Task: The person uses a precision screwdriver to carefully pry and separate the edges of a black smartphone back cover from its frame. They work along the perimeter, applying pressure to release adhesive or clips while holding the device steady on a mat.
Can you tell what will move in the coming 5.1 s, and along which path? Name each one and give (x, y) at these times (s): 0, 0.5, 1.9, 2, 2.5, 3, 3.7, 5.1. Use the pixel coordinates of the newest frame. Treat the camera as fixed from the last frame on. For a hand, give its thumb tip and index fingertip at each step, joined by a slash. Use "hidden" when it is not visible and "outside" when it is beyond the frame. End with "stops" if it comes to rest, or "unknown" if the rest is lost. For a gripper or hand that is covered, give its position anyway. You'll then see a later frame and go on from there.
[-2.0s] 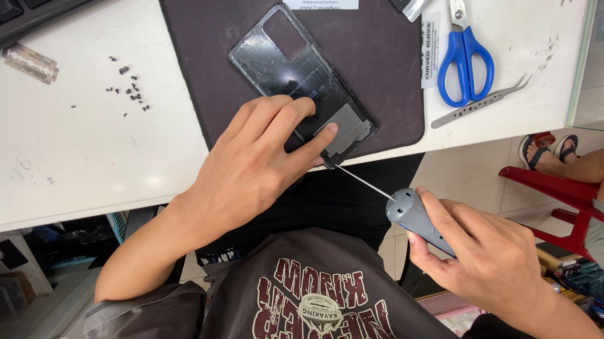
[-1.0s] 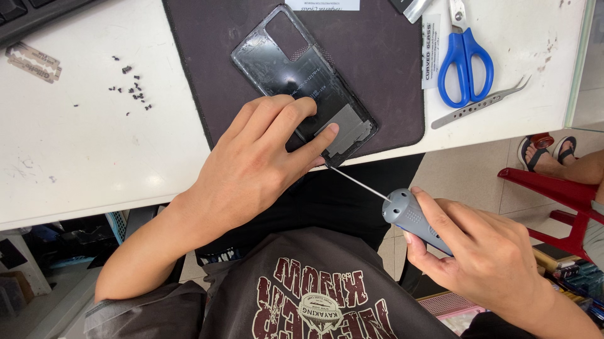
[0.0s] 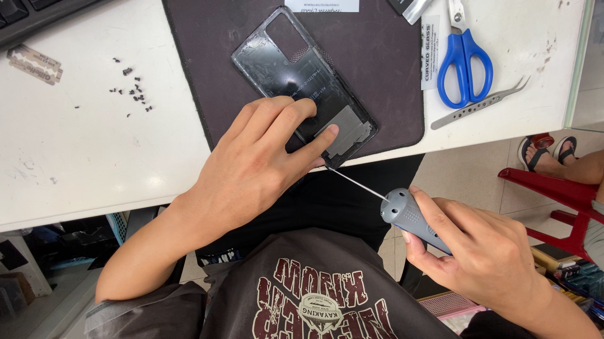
black smartphone back cover: (304, 88) (305, 88) (304, 88) (304, 88) (307, 89) (317, 107) (292, 113) (295, 117)
gray electric precision screwdriver: (414, 218) (413, 216) (412, 213) (413, 213) (423, 211) (457, 204) (439, 175) (427, 178)
left hand: (317, 170)/(332, 129) (319, 171)/(331, 129) (318, 172)/(331, 131) (320, 172)/(332, 131) (298, 159)/(333, 124) (314, 145)/(337, 58) (310, 129)/(272, 108) (311, 131)/(276, 111)
right hand: (411, 234)/(415, 193) (410, 230)/(415, 190) (408, 228)/(414, 187) (408, 229)/(412, 187) (421, 225)/(427, 186) (443, 207)/(465, 172) (433, 187)/(449, 151) (420, 192)/(433, 151)

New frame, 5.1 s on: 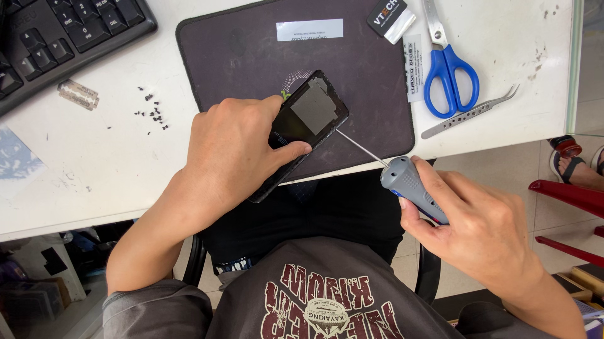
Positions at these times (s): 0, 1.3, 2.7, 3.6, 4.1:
left hand: (302, 147)/(271, 130) (303, 147)/(272, 128) (302, 146)/(274, 126) (302, 148)/(271, 130) (294, 146)/(275, 77)

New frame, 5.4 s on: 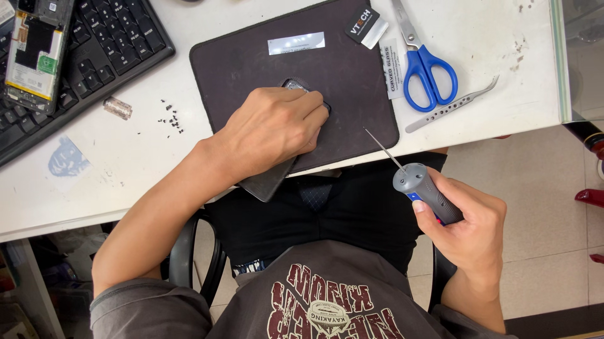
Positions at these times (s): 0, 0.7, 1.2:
black smartphone back cover: (283, 140) (291, 152) (296, 154)
gray electric precision screwdriver: (425, 192) (337, 225) (324, 202)
right hand: (417, 198)/(426, 169) (343, 239)/(340, 203) (327, 220)/(319, 186)

